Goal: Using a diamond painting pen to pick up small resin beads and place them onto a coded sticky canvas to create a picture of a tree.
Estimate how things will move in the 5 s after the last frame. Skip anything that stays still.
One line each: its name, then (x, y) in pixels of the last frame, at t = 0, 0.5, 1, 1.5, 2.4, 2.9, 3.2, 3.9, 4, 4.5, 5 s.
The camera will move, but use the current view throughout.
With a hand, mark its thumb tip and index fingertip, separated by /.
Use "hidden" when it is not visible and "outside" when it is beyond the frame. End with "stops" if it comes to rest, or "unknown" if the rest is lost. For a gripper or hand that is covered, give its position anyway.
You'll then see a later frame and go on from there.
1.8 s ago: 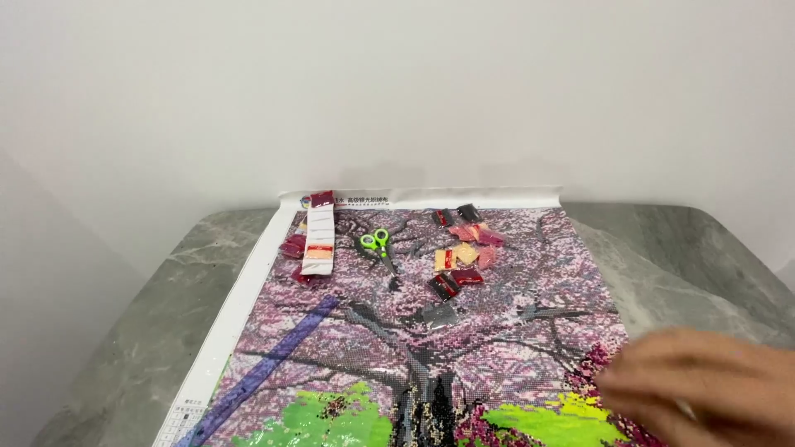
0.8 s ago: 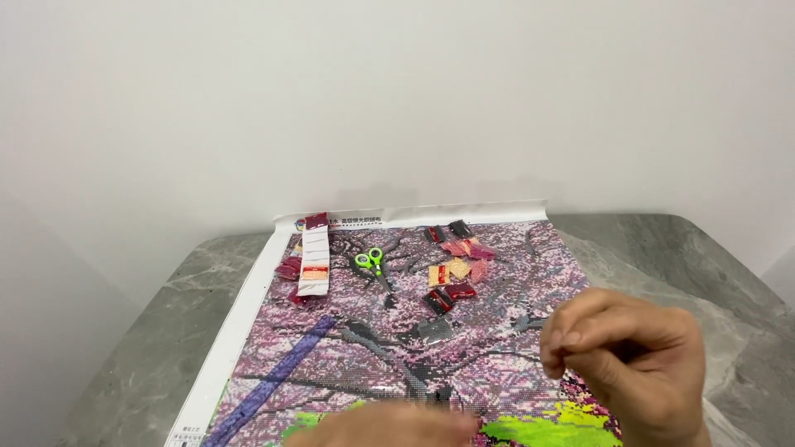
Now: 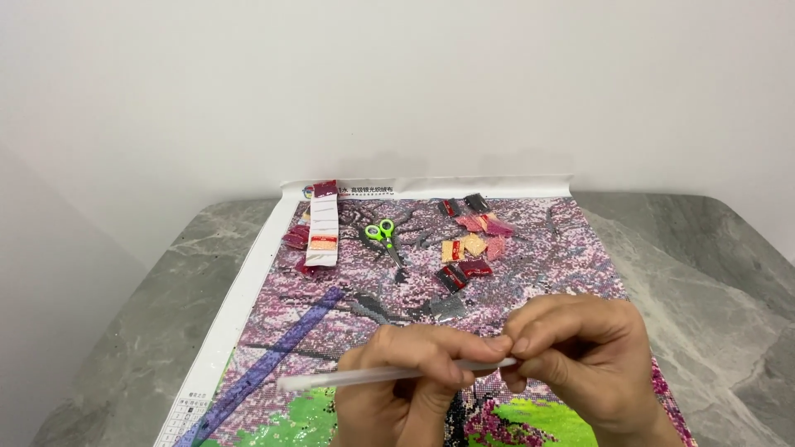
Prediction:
translucent white diamond painting pen: (395, 372) (384, 341) (382, 340) (381, 347) (383, 368) (393, 403) (398, 394) (418, 400) (423, 398) (389, 344) (404, 322)
left hand: (455, 361)/(460, 376) (438, 343)/(438, 347) (442, 342)/(431, 344) (438, 345)/(431, 350) (454, 346)/(445, 365) (455, 372)/(461, 382) (454, 363)/(449, 379) (447, 402)/(466, 387) (455, 399)/(467, 387) (428, 341)/(409, 333) (418, 320)/(415, 323)
right hand: (523, 366)/(519, 355) (501, 345)/(493, 334) (504, 346)/(496, 333) (505, 346)/(497, 334) (504, 339)/(498, 326) (504, 339)/(501, 327) (505, 344)/(499, 330) (502, 343)/(499, 329) (505, 343)/(499, 329) (509, 351)/(495, 312) (512, 357)/(503, 302)

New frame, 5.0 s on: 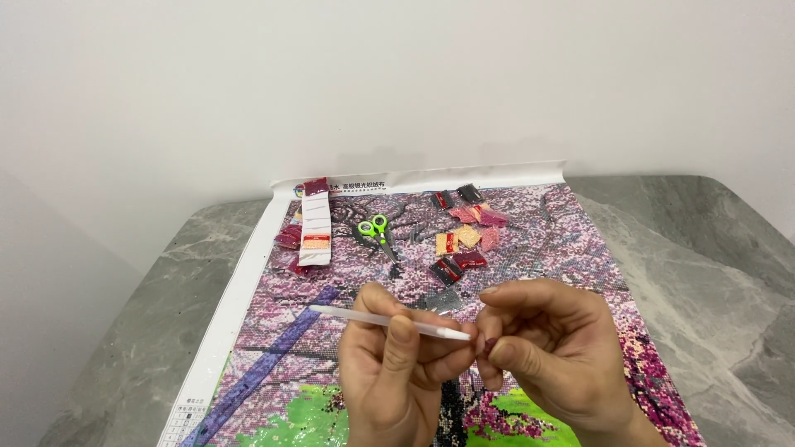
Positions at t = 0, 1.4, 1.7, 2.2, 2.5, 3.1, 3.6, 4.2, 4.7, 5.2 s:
translucent white diamond painting pen: (390, 322) (381, 340) (385, 343) (363, 341) (345, 360) (361, 366) (358, 360) (356, 362) (365, 349) (359, 347)
small dark red wax lump: (491, 345) hidden hidden hidden (482, 368) (488, 373) (487, 368) (485, 364) (485, 368) (489, 360)
left hand: (403, 319)/(402, 321) (413, 336)/(398, 334) (416, 340)/(399, 334) (394, 341)/(378, 334) (400, 367)/(380, 353) (436, 378)/(405, 362) (418, 374)/(393, 359) (415, 361)/(387, 356) (415, 355)/(394, 343) (407, 358)/(395, 350)
right hand: (499, 353)/(488, 297) (488, 362)/(500, 307) (480, 364)/(499, 309) (484, 367)/(499, 304) (492, 375)/(495, 290) (497, 381)/(495, 287) (498, 372)/(494, 288) (494, 368)/(494, 289) (488, 373)/(490, 292) (497, 364)/(495, 294)

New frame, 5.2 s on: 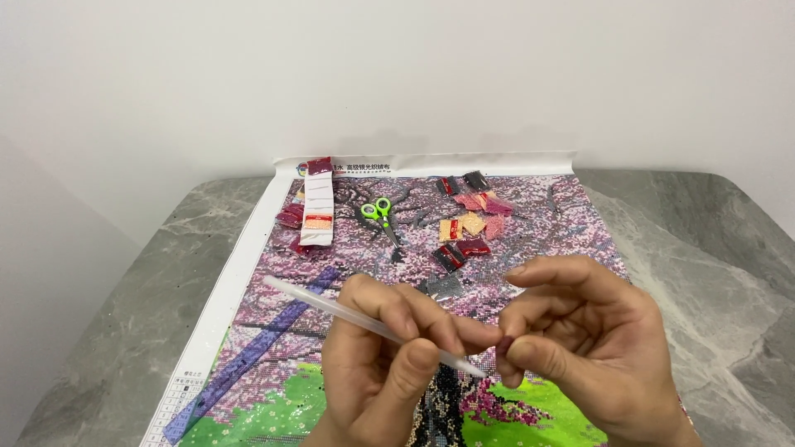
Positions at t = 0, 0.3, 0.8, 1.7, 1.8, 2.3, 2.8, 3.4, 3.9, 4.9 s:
translucent white diamond painting pen: (374, 327) (367, 332) (377, 328) (397, 326) (396, 328) (404, 329) (404, 325) (396, 314) (383, 370) outside
left hand: (426, 340)/(411, 331) (401, 349)/(397, 334) (402, 348)/(403, 332) (420, 349)/(419, 334) (418, 348)/(417, 333) (423, 346)/(425, 335) (420, 343)/(425, 332) (414, 327)/(419, 324) (427, 402)/(421, 391) outside
right hand: (513, 351)/(513, 279) (516, 352)/(507, 335) (509, 358)/(506, 337) (500, 371)/(493, 352) (504, 366)/(497, 346) (495, 377)/(492, 362) (491, 381)/(493, 360) (498, 370)/(499, 350) (572, 392)/(577, 378) outside

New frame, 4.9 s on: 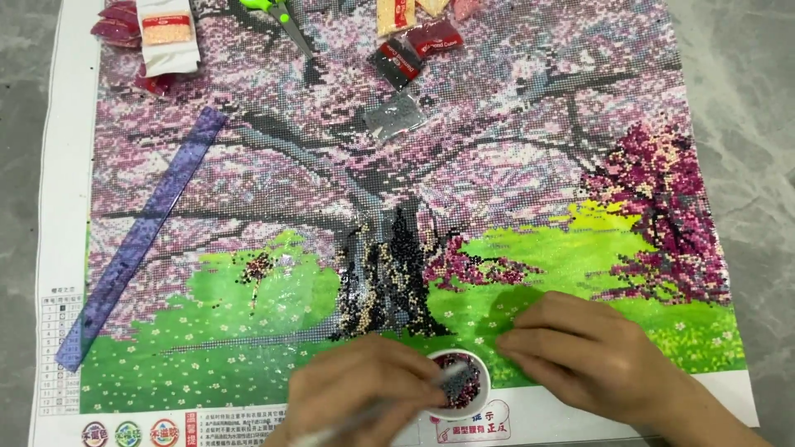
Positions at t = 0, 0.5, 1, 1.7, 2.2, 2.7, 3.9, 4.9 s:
translucent white diamond painting pen: (370, 413) outside (140, 349) (164, 334) (167, 331) (133, 331) (490, 414) (473, 415)
left hand: (437, 397)/(437, 395) (107, 325)/(79, 312) (190, 332)/(185, 319) (206, 315)/(202, 306) (207, 315)/(203, 304) (178, 339)/(170, 328) (498, 440)/(507, 435) (482, 446)/(479, 394)
right hand: (507, 358)/(503, 342) (501, 338)/(491, 322) (522, 316)/(517, 310) (562, 332)/(542, 311) (547, 334)/(530, 306) (494, 316)/(492, 302) (511, 400)/(500, 375) (508, 397)/(496, 379)

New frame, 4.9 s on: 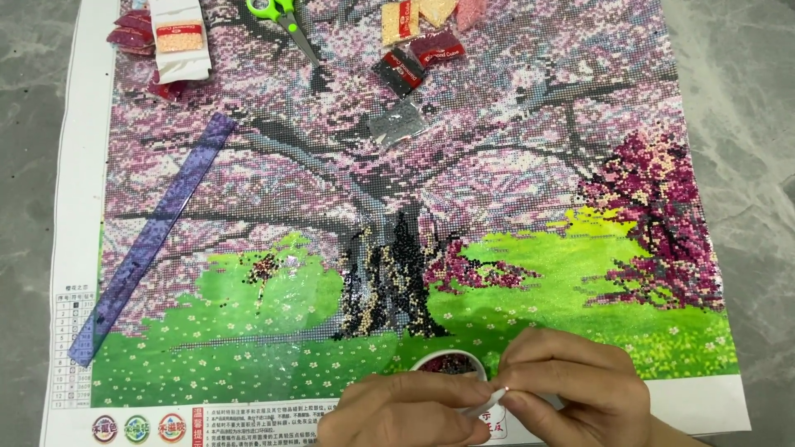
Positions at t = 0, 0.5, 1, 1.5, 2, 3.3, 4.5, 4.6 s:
translucent white diamond painting pen: (473, 412) (470, 407) (345, 305) (369, 282) (362, 286) (373, 261) (406, 257) (407, 257)
left hand: (481, 442)/(479, 393) (487, 429)/(474, 428) (400, 297)/(391, 282) (407, 283)/(402, 268) (407, 281)/(399, 261) (408, 256)/(421, 249) (434, 250)/(433, 232) (434, 249)/(436, 233)
right hand: (507, 396)/(496, 380) (502, 392)/(495, 374) (491, 352)/(490, 329) (497, 331)/(492, 317) (494, 324)/(492, 312) (476, 302)/(441, 277) (474, 300)/(466, 270) (474, 302)/(466, 270)

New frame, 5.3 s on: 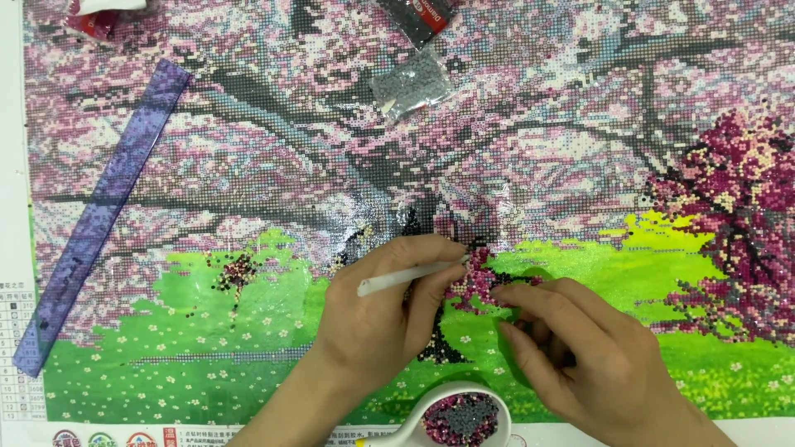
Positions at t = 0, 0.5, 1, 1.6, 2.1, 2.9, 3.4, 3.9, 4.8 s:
translucent white diamond painting pen: (412, 273) (435, 279) (444, 277) (441, 266) (449, 272) (360, 300) outside outside outside
left hand: (458, 273)/(453, 250) (466, 263)/(477, 248) (471, 258)/(477, 252) (469, 255)/(472, 246) (470, 261)/(476, 251) (431, 305)/(442, 286) outside outside outside
right hand: (505, 331)/(497, 294) (504, 329)/(496, 295) (503, 327)/(496, 293) (507, 315)/(497, 276) (505, 315)/(498, 279) (507, 363)/(515, 336) outside/(534, 394) outside/(551, 425) (545, 443)/(561, 402)

